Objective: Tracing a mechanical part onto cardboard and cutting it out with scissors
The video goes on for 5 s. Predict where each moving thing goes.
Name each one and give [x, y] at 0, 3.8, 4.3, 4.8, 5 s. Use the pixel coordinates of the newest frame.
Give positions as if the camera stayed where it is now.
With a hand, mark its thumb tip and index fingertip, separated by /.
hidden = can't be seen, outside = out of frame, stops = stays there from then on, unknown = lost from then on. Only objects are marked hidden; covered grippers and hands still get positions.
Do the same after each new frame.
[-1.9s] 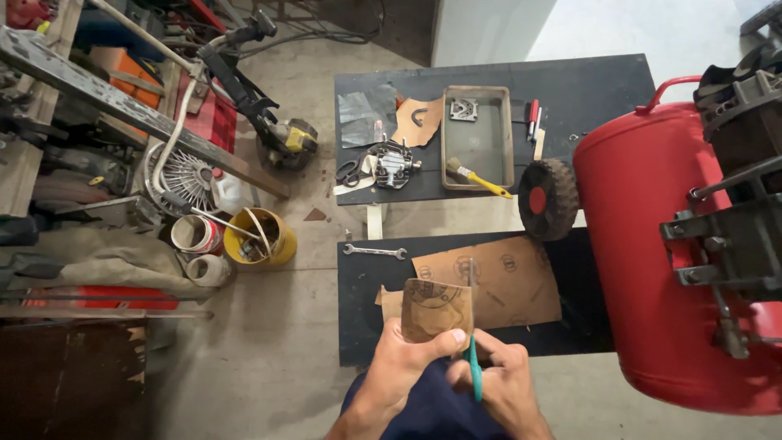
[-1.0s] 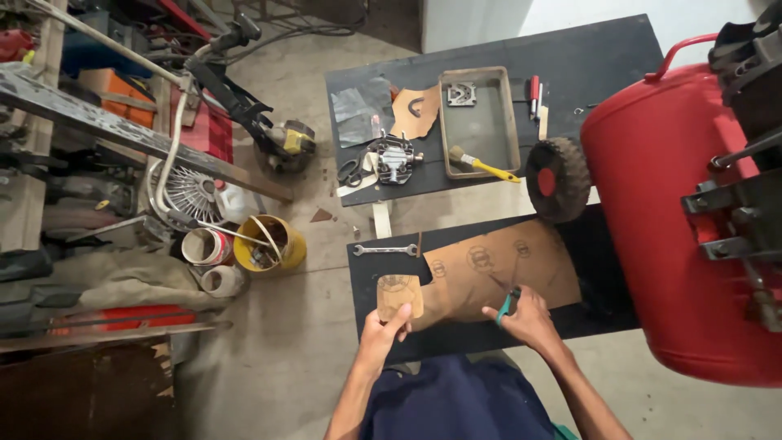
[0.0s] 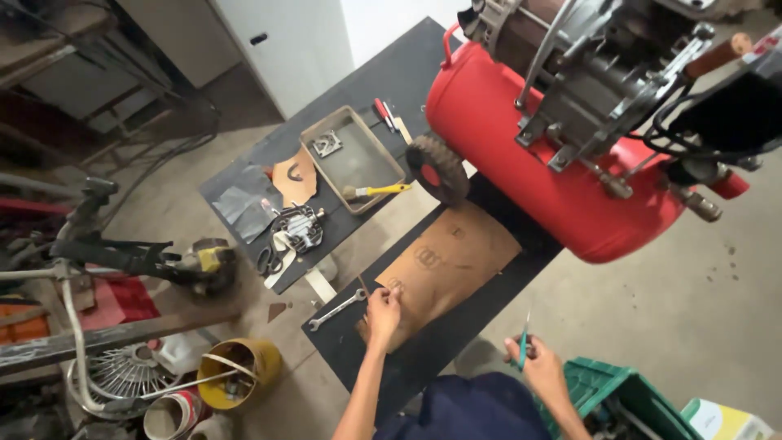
teal-handled scissors: [524, 341] hidden [452, 282] [448, 278] [446, 286]
large printed cardboard sheet: [445, 266] [436, 76] stops
red utility knife: [382, 114] [362, 112] [321, 299] [399, 337] [423, 308]
left hand: [396, 290]/[394, 295] [353, 127]/[361, 124] [320, 305]/[323, 293] [398, 337]/[407, 332] [435, 301]/[435, 308]

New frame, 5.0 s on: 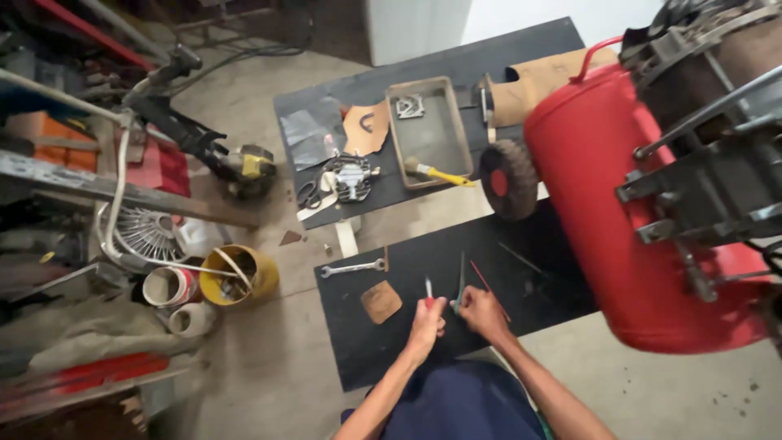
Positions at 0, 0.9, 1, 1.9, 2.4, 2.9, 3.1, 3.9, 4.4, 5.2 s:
red utility knife: [430, 301] [441, 309] [444, 318] [413, 319] [412, 319] [408, 319] [411, 315] [419, 310] [422, 305] [414, 308]
left hand: [443, 299]/[440, 305] [434, 323]/[416, 304] [392, 319]/[369, 282] [391, 325]/[388, 303] [389, 325]/[385, 303] [390, 326]/[385, 304] [390, 329]/[382, 301] [399, 307]/[400, 306] [379, 329]/[378, 315] [378, 336]/[377, 316]
right hand: [459, 310]/[464, 307] [437, 306]/[437, 297] [433, 313]/[435, 304] [407, 321]/[405, 308] [401, 321]/[402, 309] [398, 318]/[399, 310] [403, 314]/[401, 312] [399, 325]/[407, 302] [403, 309]/[405, 302] [397, 306]/[402, 302]

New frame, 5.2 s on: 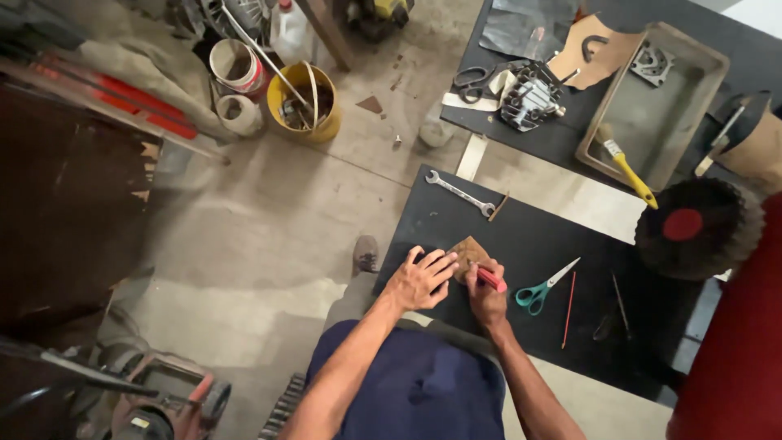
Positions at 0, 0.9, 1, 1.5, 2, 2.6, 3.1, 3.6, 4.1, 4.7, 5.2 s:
red utility knife: [489, 277] [485, 279] [485, 279] [489, 283] [488, 281] [487, 281] [509, 285] [493, 292] [484, 288] [482, 290] [500, 298]
left hand: [445, 281]/[460, 264] [446, 280]/[459, 265] [446, 280]/[459, 264] [445, 280]/[460, 263] [445, 281]/[460, 264] [445, 280]/[459, 264] [455, 279]/[459, 266] [464, 271]/[470, 254] stops
right hand: [473, 263]/[481, 264] [472, 266]/[478, 266] [473, 266]/[479, 267] [475, 270]/[481, 270] [473, 267]/[480, 267] [474, 268]/[480, 269] [494, 271]/[498, 274] [481, 273]/[486, 277] [475, 270]/[480, 274] [475, 274]/[478, 279] [486, 277]/[490, 280]

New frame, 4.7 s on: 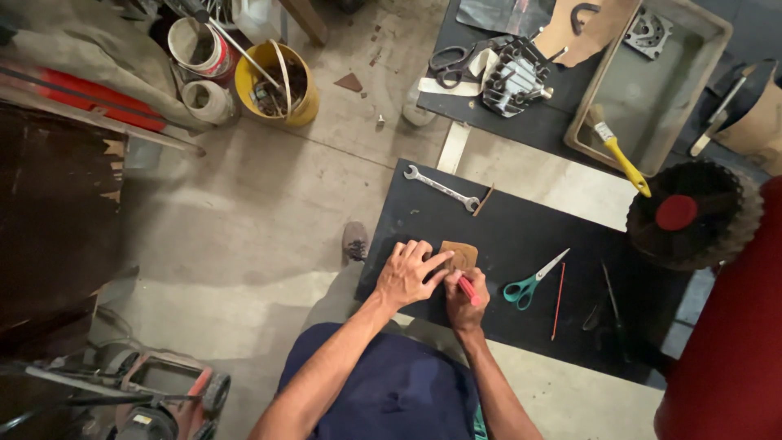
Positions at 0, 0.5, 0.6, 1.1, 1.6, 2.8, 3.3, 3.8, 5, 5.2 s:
small square cardboard cutout: [458, 259] [459, 262] [459, 264] [452, 265] [506, 305] [657, 438] [650, 433] [643, 422] outside outside
red utility knife: [468, 287] [486, 295] [502, 299] [591, 287] [628, 299] [699, 357] stops
left hand: [448, 271]/[450, 254] [447, 272]/[452, 252] [449, 275]/[453, 246] [452, 271]/[440, 239] [500, 308]/[492, 290] outside/[628, 401] [630, 437]/[611, 392] [628, 429]/[612, 398] outside/[613, 397] outside/[620, 401]
right hand: [460, 271]/[464, 276] [472, 275]/[476, 277] [486, 283]/[491, 285] [570, 289]/[605, 297] [609, 303]/[610, 294] outside/[696, 439] outside outside/[680, 426] outside/[702, 439] outside/[693, 439]

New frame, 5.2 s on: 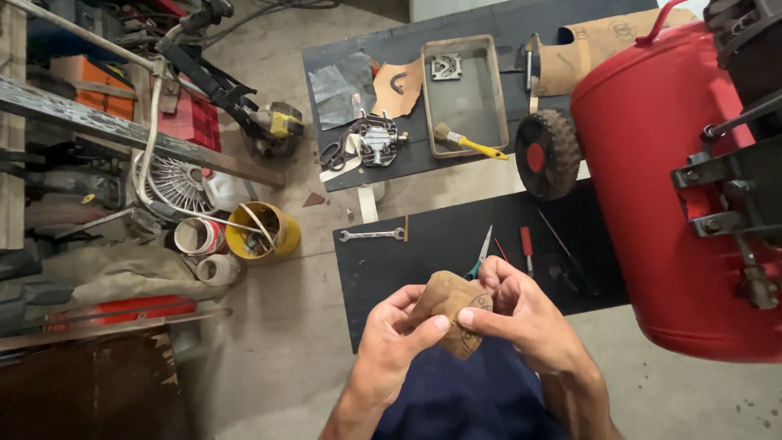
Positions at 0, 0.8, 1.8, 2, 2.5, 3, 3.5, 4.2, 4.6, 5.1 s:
small square cardboard cutout: [453, 313] [453, 295] [406, 280] [408, 278] [407, 272] [404, 273] [396, 274] stops
red utility knife: [527, 244] [527, 244] [527, 244] [527, 244] [525, 235] [429, 258] [358, 271] [356, 276] stops
left hand: [446, 322]/[445, 295] [443, 306]/[420, 294] [406, 279]/[392, 274] [405, 280]/[393, 272] [401, 287]/[393, 274] [409, 290]/[395, 271] [403, 292]/[384, 269] [394, 291]/[381, 272] stops
right hand: [460, 314]/[492, 292] [459, 310]/[488, 285] [538, 289]/[548, 283] [550, 287]/[556, 282] [522, 255]/[534, 250] [450, 261]/[458, 260] [410, 272]/[411, 267] [417, 271]/[416, 268] stops

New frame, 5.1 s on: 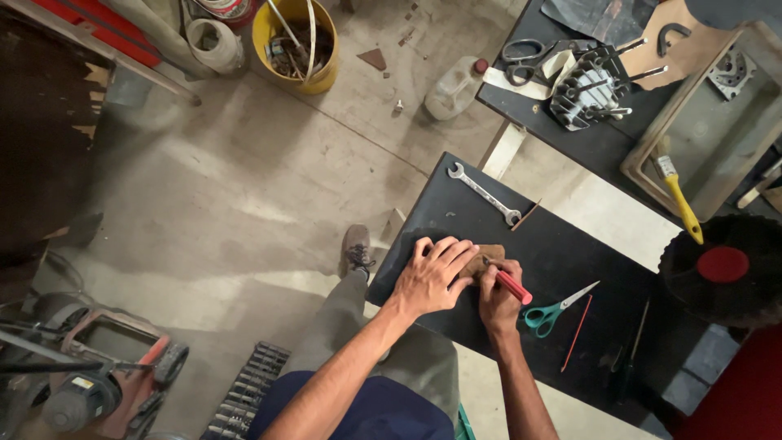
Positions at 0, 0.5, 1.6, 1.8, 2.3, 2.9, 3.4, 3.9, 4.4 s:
red utility knife: [511, 285] [512, 285] [507, 287] [505, 288] [506, 293] stops
right hand: [495, 267]/[496, 265] [495, 266]/[496, 266] [492, 267]/[494, 266] [490, 269]/[492, 269] [492, 274]/[491, 275] [490, 280]/[491, 279] stops

